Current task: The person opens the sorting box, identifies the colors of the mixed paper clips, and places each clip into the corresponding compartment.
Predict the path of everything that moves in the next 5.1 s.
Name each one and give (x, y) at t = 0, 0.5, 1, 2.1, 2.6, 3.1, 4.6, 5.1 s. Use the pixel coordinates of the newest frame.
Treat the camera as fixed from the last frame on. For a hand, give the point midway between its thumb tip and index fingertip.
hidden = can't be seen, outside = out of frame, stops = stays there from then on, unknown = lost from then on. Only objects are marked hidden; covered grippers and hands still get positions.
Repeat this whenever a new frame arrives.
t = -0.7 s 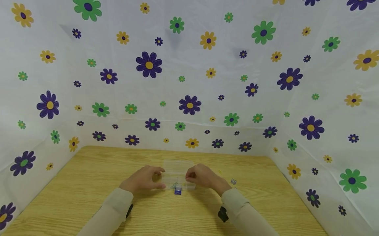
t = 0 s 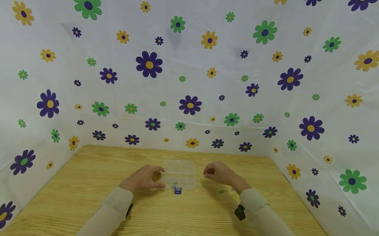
blue paper clip: hidden hidden hidden (234, 182) (234, 182) (234, 182) (208, 178) (203, 179)
right hand: (205, 174) (219, 173) (227, 176) (235, 181) (235, 181) (235, 181) (210, 178) (206, 178)

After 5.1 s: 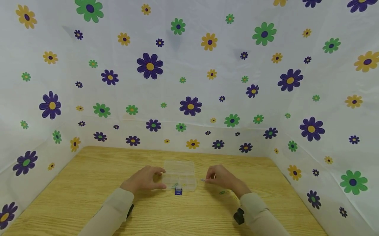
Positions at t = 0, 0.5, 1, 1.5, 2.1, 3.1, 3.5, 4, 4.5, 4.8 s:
blue paper clip: (204, 180) (198, 180) (195, 180) (193, 182) (191, 186) stops
right hand: (206, 179) (202, 179) (199, 179) (196, 181) (196, 180) (224, 174) (230, 177) stops

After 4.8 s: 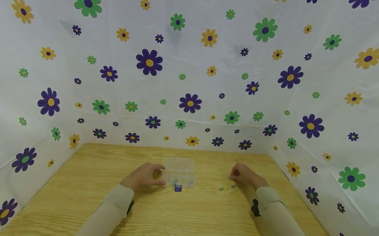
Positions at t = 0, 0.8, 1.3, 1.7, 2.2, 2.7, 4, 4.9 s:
blue paper clip: (229, 177) (224, 175) (217, 172) (212, 173) (206, 174) (201, 175) (193, 177) (191, 180)
right hand: (231, 176) (226, 173) (220, 172) (215, 173) (209, 174) (205, 175) (196, 177) (194, 178)

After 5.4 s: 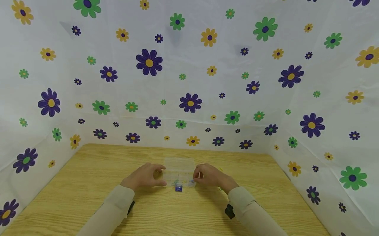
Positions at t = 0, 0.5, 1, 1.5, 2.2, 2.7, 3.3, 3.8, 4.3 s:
right hand: (195, 178) (195, 178) (195, 178) (194, 178) (204, 172) (210, 170) (219, 175) (222, 183) (224, 186)

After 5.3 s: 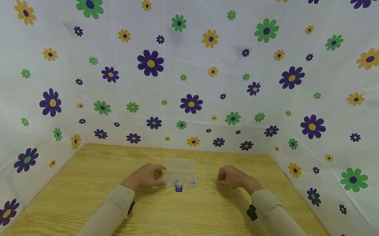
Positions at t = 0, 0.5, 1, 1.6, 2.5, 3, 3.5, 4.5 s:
green paper clip: (216, 182) (210, 179) (201, 177) (196, 177) (189, 177) (184, 178) (180, 178) (177, 181)
right hand: (219, 181) (212, 178) (204, 176) (199, 176) (192, 176) (188, 176) (184, 177) (181, 178)

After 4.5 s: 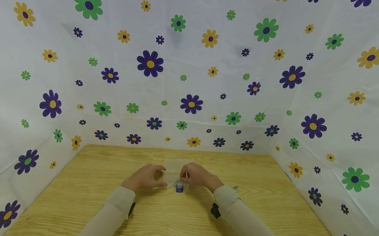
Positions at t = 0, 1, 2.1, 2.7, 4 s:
yellow paper clip: (222, 170) hidden (222, 170) (222, 171) (212, 170)
right hand: (182, 178) (213, 165) (221, 167) (223, 169) (215, 169)

